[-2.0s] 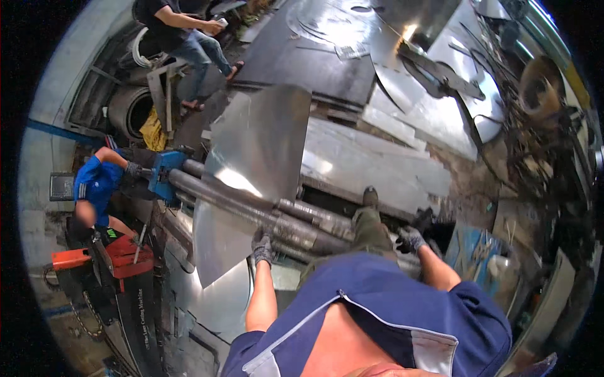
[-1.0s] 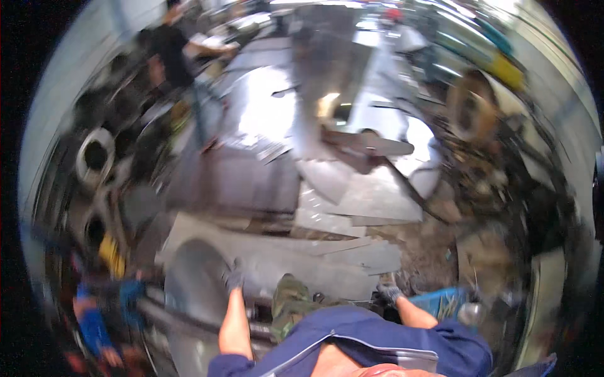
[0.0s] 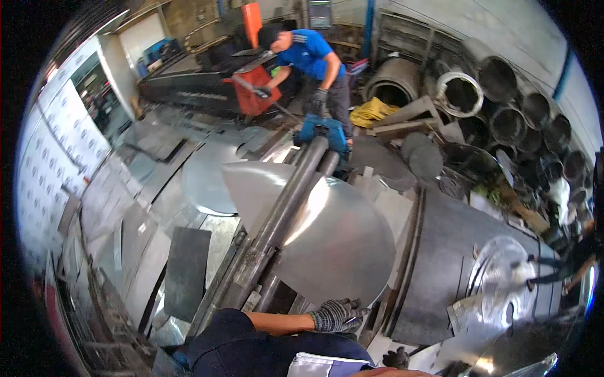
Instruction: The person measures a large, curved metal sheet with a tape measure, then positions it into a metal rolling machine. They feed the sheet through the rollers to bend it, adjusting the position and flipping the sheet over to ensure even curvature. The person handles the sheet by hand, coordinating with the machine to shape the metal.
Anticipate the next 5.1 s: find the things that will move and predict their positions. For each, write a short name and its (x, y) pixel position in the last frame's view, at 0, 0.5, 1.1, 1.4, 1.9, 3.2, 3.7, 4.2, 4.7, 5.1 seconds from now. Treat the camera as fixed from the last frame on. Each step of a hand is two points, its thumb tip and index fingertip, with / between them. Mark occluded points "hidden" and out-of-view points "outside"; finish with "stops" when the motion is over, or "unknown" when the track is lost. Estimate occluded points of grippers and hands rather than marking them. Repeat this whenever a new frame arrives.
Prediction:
large curved metal sheet: (326, 231) (338, 234) (335, 245) (337, 252) (337, 244) (338, 247) (335, 249) (333, 251) (331, 257) (326, 255)
left hand: (358, 323)/(367, 310) (362, 321)/(366, 306) (363, 310)/(328, 299) (345, 317)/(328, 322) (337, 317)/(328, 319) (329, 316)/(323, 318) (323, 342)/(315, 344) (310, 339)/(303, 341) (305, 342)/(296, 343) (296, 348)/(289, 348)
right hand: (404, 347)/(397, 350) (405, 299)/(402, 297) (410, 237)/(409, 245) (393, 230)/(389, 242) (394, 229)/(388, 240) (405, 239)/(399, 252) (407, 247)/(404, 257) (407, 250)/(404, 260) (407, 258)/(406, 267) (405, 260)/(399, 272)

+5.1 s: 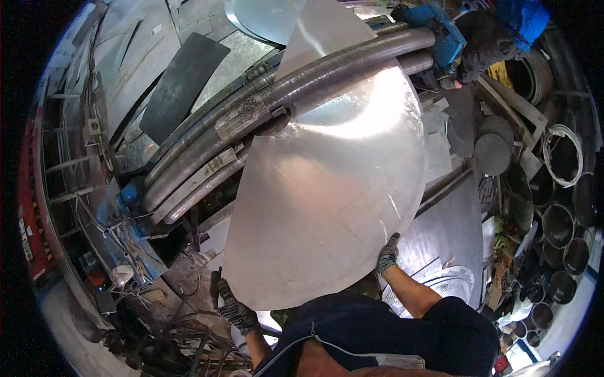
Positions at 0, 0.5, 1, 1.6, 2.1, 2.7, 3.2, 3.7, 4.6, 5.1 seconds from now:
large curved metal sheet: (326, 179) (328, 182) (324, 184) (313, 193) (315, 195) (317, 192) (321, 186) (322, 186) (323, 184) (312, 194)
left hand: (221, 281)/(217, 272) (205, 280)/(201, 273) (191, 281)/(186, 274) (177, 272)/(174, 267) (163, 263)/(160, 258) (162, 265)/(158, 259) (169, 273)/(164, 264) (164, 270)/(157, 257) (159, 256)/(155, 251) (150, 265)/(147, 254)
right hand: (398, 234)/(383, 235) (387, 244)/(379, 253) (364, 266)/(371, 255) (374, 261)/(363, 257) (412, 207)/(396, 209) (412, 203)/(402, 205) (409, 202)/(401, 208) (409, 204)/(402, 208) (407, 205)/(399, 208) (413, 207)/(401, 209)

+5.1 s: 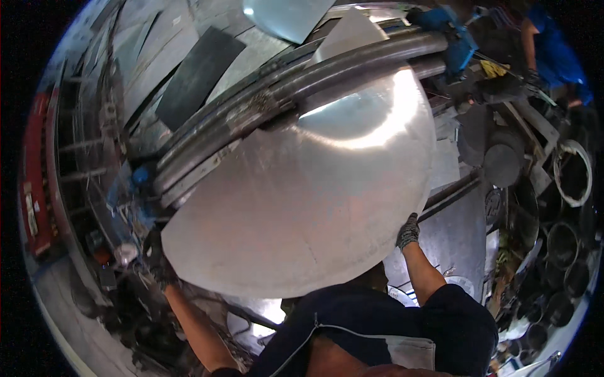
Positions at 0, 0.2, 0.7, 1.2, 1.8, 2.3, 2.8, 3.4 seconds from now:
large curved metal sheet: (311, 188) (313, 195) (303, 203) (291, 217) (283, 218) (283, 221) (269, 216) (269, 209)
left hand: (151, 240)/(150, 231) (150, 234)/(154, 227) (147, 226)/(146, 219) (138, 225)/(139, 213) (129, 220)/(129, 204) (127, 214)/(127, 197) (113, 185)/(111, 169) (105, 165)/(105, 149)
right hand: (414, 212)/(403, 213) (416, 216)/(407, 216) (417, 215)/(415, 217) (431, 224)/(431, 227) (429, 227)/(430, 231) (419, 237)/(419, 234) (420, 240)/(420, 235) (412, 244)/(414, 241)

